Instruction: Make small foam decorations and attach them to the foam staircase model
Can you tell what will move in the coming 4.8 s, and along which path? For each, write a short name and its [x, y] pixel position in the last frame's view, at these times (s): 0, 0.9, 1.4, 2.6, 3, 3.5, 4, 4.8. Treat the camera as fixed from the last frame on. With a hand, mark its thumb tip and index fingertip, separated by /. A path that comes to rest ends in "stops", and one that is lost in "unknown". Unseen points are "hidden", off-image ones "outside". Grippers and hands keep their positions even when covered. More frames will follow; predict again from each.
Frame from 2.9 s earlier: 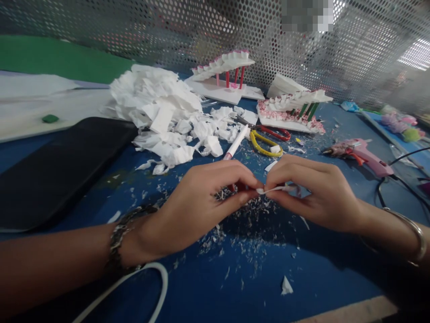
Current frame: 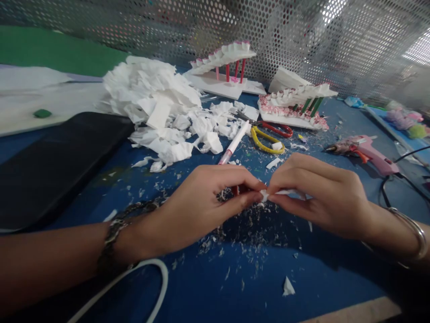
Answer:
left hand: [260, 193]/[265, 197] [259, 187]/[259, 193] [262, 193]/[259, 202] [262, 197]/[258, 206] [266, 207]/[265, 204] [253, 191]/[265, 195] [256, 192]/[261, 201] [259, 201]/[260, 203]
right hand: [271, 197]/[270, 202] [272, 191]/[265, 190] [272, 203]/[258, 202] [269, 198]/[271, 202] [270, 203]/[271, 208] [268, 200]/[271, 204] [270, 203]/[270, 205] [267, 205]/[269, 203]

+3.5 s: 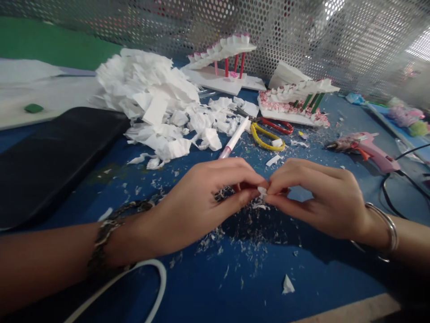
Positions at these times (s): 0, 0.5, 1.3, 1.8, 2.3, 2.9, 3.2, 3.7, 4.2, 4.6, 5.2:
small white foam piece: [262, 191] [262, 196] [263, 196] [265, 204] [264, 192] [265, 197] [263, 198] [263, 195] [264, 201] stops
left hand: [253, 188]/[265, 192] [255, 189]/[261, 199] [258, 199]/[260, 201] [264, 207]/[264, 211] [261, 197]/[264, 199] [264, 200]/[264, 206] [261, 198]/[261, 209] [260, 195]/[265, 201] [257, 197]/[260, 208] [260, 195]/[255, 193] [257, 194]/[261, 205]
right hand: [267, 198]/[271, 202] [269, 201]/[270, 203] [266, 203]/[269, 200] [270, 211]/[273, 210] [289, 210]/[271, 212] [281, 212]/[272, 208] [269, 199]/[271, 203] [269, 197]/[272, 200] [270, 202]/[273, 205] [271, 205]/[273, 206] [270, 202]/[271, 203]

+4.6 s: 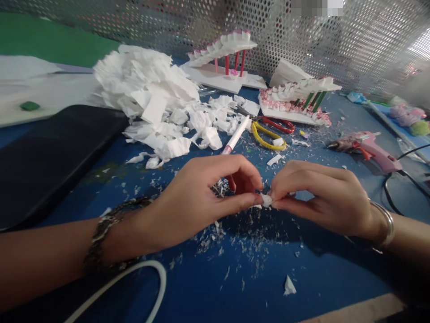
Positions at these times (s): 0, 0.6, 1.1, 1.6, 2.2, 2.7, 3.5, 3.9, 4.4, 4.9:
small white foam piece: [266, 200] [266, 199] [265, 205] [265, 194] [266, 195] [267, 199] [263, 192] [259, 185] [263, 188] [264, 192]
left hand: [262, 196]/[256, 193] [258, 194]/[262, 205] [262, 210]/[267, 210] [261, 194]/[268, 199] [263, 193]/[268, 196] [263, 195]/[265, 200] [262, 193]/[265, 199] [258, 183]/[264, 192] [261, 187]/[260, 201] [257, 189]/[261, 204]
right hand: [273, 205]/[275, 207] [271, 202]/[273, 204] [274, 210]/[272, 213] [268, 199]/[274, 199] [269, 199]/[276, 202] [271, 197]/[279, 206] [266, 197]/[272, 197] [271, 196]/[264, 196] [272, 202]/[266, 198] [269, 193]/[273, 195]

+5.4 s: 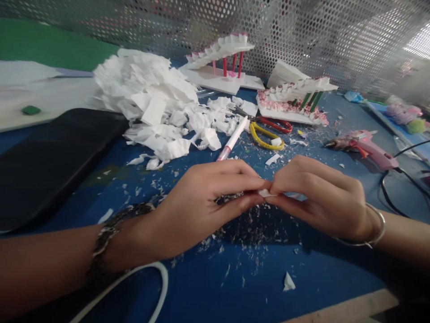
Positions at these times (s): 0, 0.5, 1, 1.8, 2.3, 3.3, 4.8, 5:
small white foam piece: [265, 193] [264, 190] [268, 198] [266, 207] [264, 195] [260, 183] [264, 194] [263, 194]
left hand: [255, 193]/[266, 196] [254, 189]/[273, 175] [250, 191]/[274, 172] [263, 212]/[272, 213] [262, 188]/[267, 198] [260, 186]/[260, 206] [258, 191]/[264, 202] [259, 193]/[264, 196]
right hand: [269, 199]/[272, 199] [267, 197]/[269, 197] [268, 206]/[271, 204] [268, 211]/[279, 211] [263, 215]/[264, 181] [278, 202]/[264, 194] [271, 198]/[275, 201] [270, 198]/[274, 201]

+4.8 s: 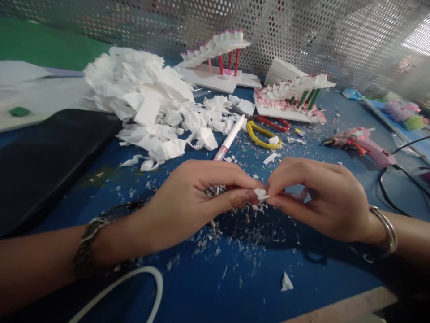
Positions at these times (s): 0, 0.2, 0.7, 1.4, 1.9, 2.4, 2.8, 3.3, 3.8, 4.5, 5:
left hand: [255, 191]/[261, 202] [255, 193]/[260, 196] [255, 200]/[251, 203] [253, 199]/[258, 201] [258, 196]/[266, 197] [256, 188]/[256, 202] [254, 184]/[251, 186] [254, 197]/[257, 190] [260, 208]/[256, 207] [255, 195]/[256, 208] [256, 198]/[269, 205]
right hand: [267, 198]/[272, 201] [267, 198]/[271, 201] [266, 208]/[269, 208] [265, 200]/[260, 196] [263, 201]/[258, 191] [263, 193]/[259, 190] [260, 191]/[260, 189] [258, 196]/[265, 195] [255, 213]/[270, 209] [260, 208]/[269, 204] [261, 200]/[272, 199]

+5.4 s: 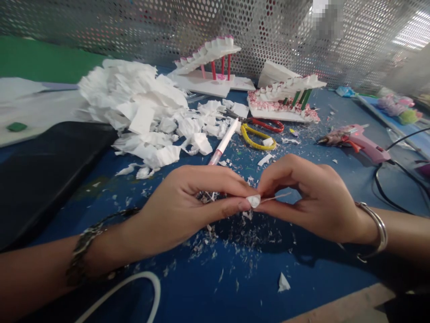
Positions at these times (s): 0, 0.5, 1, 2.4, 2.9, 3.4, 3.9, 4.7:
small white foam piece: [254, 201] [253, 199] [252, 190] [248, 203] [244, 188] [250, 190] [252, 189] [252, 193]
left hand: [249, 200]/[257, 208] [250, 200]/[262, 206] [247, 191]/[243, 192] [256, 209]/[249, 222] [245, 181]/[245, 193] [251, 188]/[255, 189] [251, 194]/[253, 194] [255, 205]/[257, 183]
right hand: [256, 203]/[257, 194] [257, 207]/[259, 204] [253, 195]/[256, 195] [251, 212]/[256, 210] [257, 229]/[264, 238] [264, 195]/[261, 171] [261, 191]/[244, 185] [257, 195]/[260, 199]

